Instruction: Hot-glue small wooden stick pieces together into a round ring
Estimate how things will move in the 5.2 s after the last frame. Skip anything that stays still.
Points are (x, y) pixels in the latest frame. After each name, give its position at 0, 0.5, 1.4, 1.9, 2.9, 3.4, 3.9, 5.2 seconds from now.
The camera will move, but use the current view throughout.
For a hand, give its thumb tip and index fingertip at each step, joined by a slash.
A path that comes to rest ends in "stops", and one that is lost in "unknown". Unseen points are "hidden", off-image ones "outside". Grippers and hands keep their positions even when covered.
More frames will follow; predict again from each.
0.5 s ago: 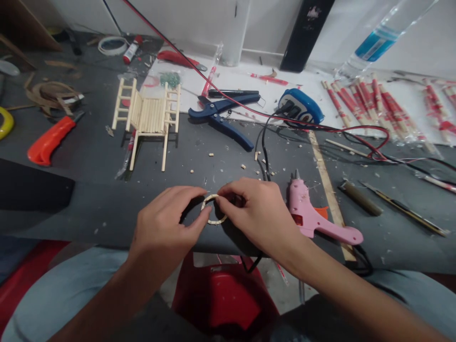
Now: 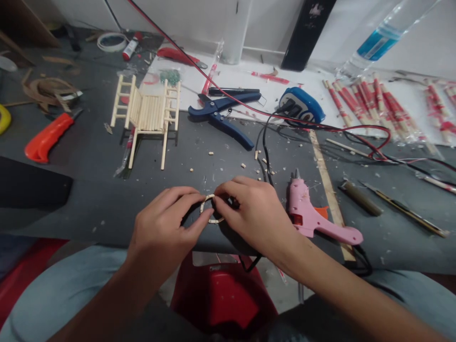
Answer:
curved arc of glued wooden pieces: (209, 198) (210, 197) (208, 198) (208, 197) (209, 195) (215, 186) (235, 189) hidden
left hand: (204, 205)/(206, 199) (202, 201)/(207, 200) (200, 203)/(200, 201) (188, 166)/(193, 158) (210, 152)/(213, 154) (213, 133)/(215, 132) (236, 161)/(242, 155) (285, 168)/(289, 162)
right hand: (218, 196)/(214, 202) (218, 196)/(215, 203) (218, 195)/(216, 204) (218, 196)/(217, 203) (218, 195)/(217, 203) (227, 184)/(224, 191) (245, 189)/(242, 195) (298, 165)/(282, 184)

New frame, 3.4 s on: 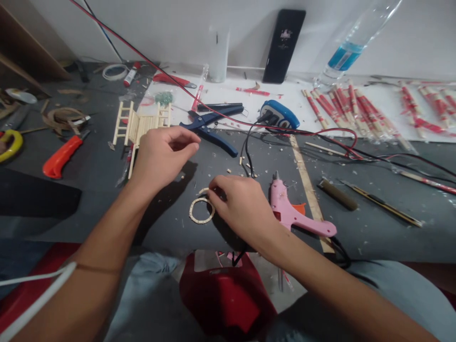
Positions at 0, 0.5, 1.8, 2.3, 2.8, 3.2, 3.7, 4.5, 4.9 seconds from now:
curved arc of glued wooden pieces: (204, 191) (221, 193) hidden (225, 190) stops
small wooden stick piece: hidden hidden (251, 172) (254, 187) (255, 187) hidden hidden (250, 192) (246, 199)
left hand: (198, 146)/(201, 145) (222, 168)/(228, 162) (248, 173)/(248, 168) (251, 188)/(256, 191) (251, 186)/(251, 188) (257, 199)/(251, 200) (253, 210)/(247, 225) (233, 180)/(240, 179) (239, 198)/(244, 202)
right hand: (213, 189)/(212, 195) (229, 193)/(229, 198) (256, 170)/(246, 185) (252, 188)/(250, 202) (254, 186)/(254, 201) (248, 191)/(273, 219) (245, 208)/(270, 236) (253, 198)/(253, 208) (259, 202)/(257, 225)

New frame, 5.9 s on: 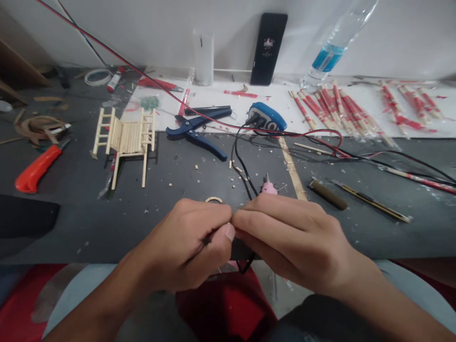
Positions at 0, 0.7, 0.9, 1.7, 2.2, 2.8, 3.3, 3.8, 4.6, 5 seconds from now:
small wooden stick piece: hidden hidden hidden hidden hidden hidden hidden (288, 230) (264, 230) (226, 224)
left hand: (228, 226)/(213, 251) (251, 281)/(234, 286) (256, 278)/(239, 287) (236, 253)/(222, 267) (218, 190)/(216, 208) (201, 163)/(206, 164) (206, 164)/(213, 167) (303, 227)/(287, 229) (256, 230)/(270, 240) (235, 228)/(229, 224)
right hand: (245, 221)/(242, 245) (260, 257)/(274, 285) (271, 259)/(277, 290) (246, 243)/(249, 266) (253, 189)/(262, 211) (323, 153)/(315, 151) (321, 149)/(314, 152) (290, 238)/(300, 227) (278, 227)/(267, 248) (274, 259)/(284, 286)

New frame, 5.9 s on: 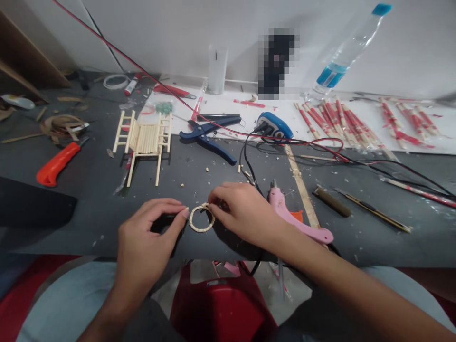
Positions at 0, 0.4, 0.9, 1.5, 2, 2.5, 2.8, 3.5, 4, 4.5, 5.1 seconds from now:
curved arc of glued wooden pieces: (204, 205) (194, 207) (197, 208) (198, 208) (208, 206) (248, 221) (259, 224) (279, 243) (316, 258) (348, 221) hidden
yellow and black utility knife: (375, 211) (375, 211) (375, 211) (375, 211) (375, 211) (375, 211) (375, 211) (375, 211) hidden hidden (354, 197)
olive-brown lighter: (333, 202) (333, 202) (333, 202) (333, 202) (333, 202) (333, 202) (333, 202) (333, 202) (328, 193) (331, 194) (334, 194)
left hand: (186, 207)/(186, 211) (189, 211)/(188, 216) (190, 211)/(190, 216) (192, 210)/(192, 215) (192, 209)/(192, 202) (236, 222)/(241, 218) (237, 225)/(246, 224) (259, 241)/(260, 245) (272, 237)/(269, 230) (293, 213)/(302, 210) (240, 222)/(245, 226)
right hand: (213, 203)/(213, 208) (208, 207)/(206, 213) (209, 208)/(207, 214) (209, 208)/(207, 215) (212, 209)/(212, 216) (232, 228)/(231, 232) (263, 218)/(257, 229) (270, 240)/(266, 255) (329, 197)/(333, 202) (355, 189)/(343, 190) (369, 205)/(373, 211)

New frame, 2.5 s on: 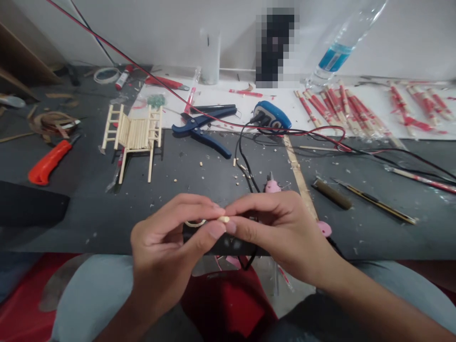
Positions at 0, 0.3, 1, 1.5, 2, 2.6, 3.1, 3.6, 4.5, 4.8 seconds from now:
curved arc of glued wooden pieces: (224, 219) (234, 223) (248, 238) (251, 231) (277, 205) hidden hidden hidden hidden hidden
yellow and black utility knife: (377, 203) (377, 203) (377, 203) hidden hidden (359, 189) (437, 176) (353, 282) (276, 254) (272, 251)
olive-brown lighter: (332, 195) (332, 195) (332, 195) (327, 186) (330, 186) stops
left hand: (223, 219)/(226, 215) (227, 222)/(233, 221) (248, 237)/(249, 242) (258, 235)/(254, 228) (283, 208)/(290, 205) (233, 217)/(239, 221) (230, 219)/(237, 223) (292, 252)/(308, 231) (247, 236)/(249, 225) (247, 230)/(252, 228)
right hand: (217, 225)/(216, 230) (251, 214)/(243, 226) (260, 237)/(254, 252) (327, 189)/(332, 194) (355, 181)/(343, 182) (370, 197)/(374, 203) (440, 193)/(429, 195) (349, 271)/(343, 320) (284, 261)/(272, 299) (282, 262)/(266, 293)

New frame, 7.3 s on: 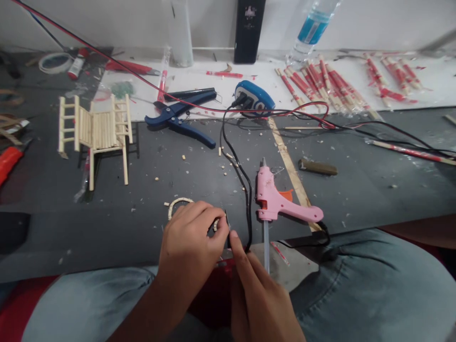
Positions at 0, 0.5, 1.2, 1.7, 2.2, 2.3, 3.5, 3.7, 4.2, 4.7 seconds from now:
curved arc of glued wooden pieces: (216, 225) (216, 224) (250, 225) (243, 237) (245, 243) (245, 246) (252, 252) (252, 247) (252, 239) (260, 236)
yellow and black utility knife: (229, 229) (232, 238) (349, 158) stops
left hand: (215, 215)/(223, 222) (216, 214)/(224, 221) (241, 227)/(236, 226) (239, 236)/(242, 238) (241, 245)/(248, 254) (237, 246)/(251, 259) (240, 253)/(255, 265) (239, 252)/(256, 262) (235, 241)/(245, 250) (219, 196)/(227, 194)
right hand: (242, 285)/(227, 232) (248, 297)/(228, 247) (289, 209)/(278, 197) (239, 236)/(240, 238) (238, 251)/(248, 241) (239, 254)/(245, 245) (260, 248)/(253, 261) (256, 247)/(247, 259) (252, 243)/(245, 247) (250, 241)/(257, 235)

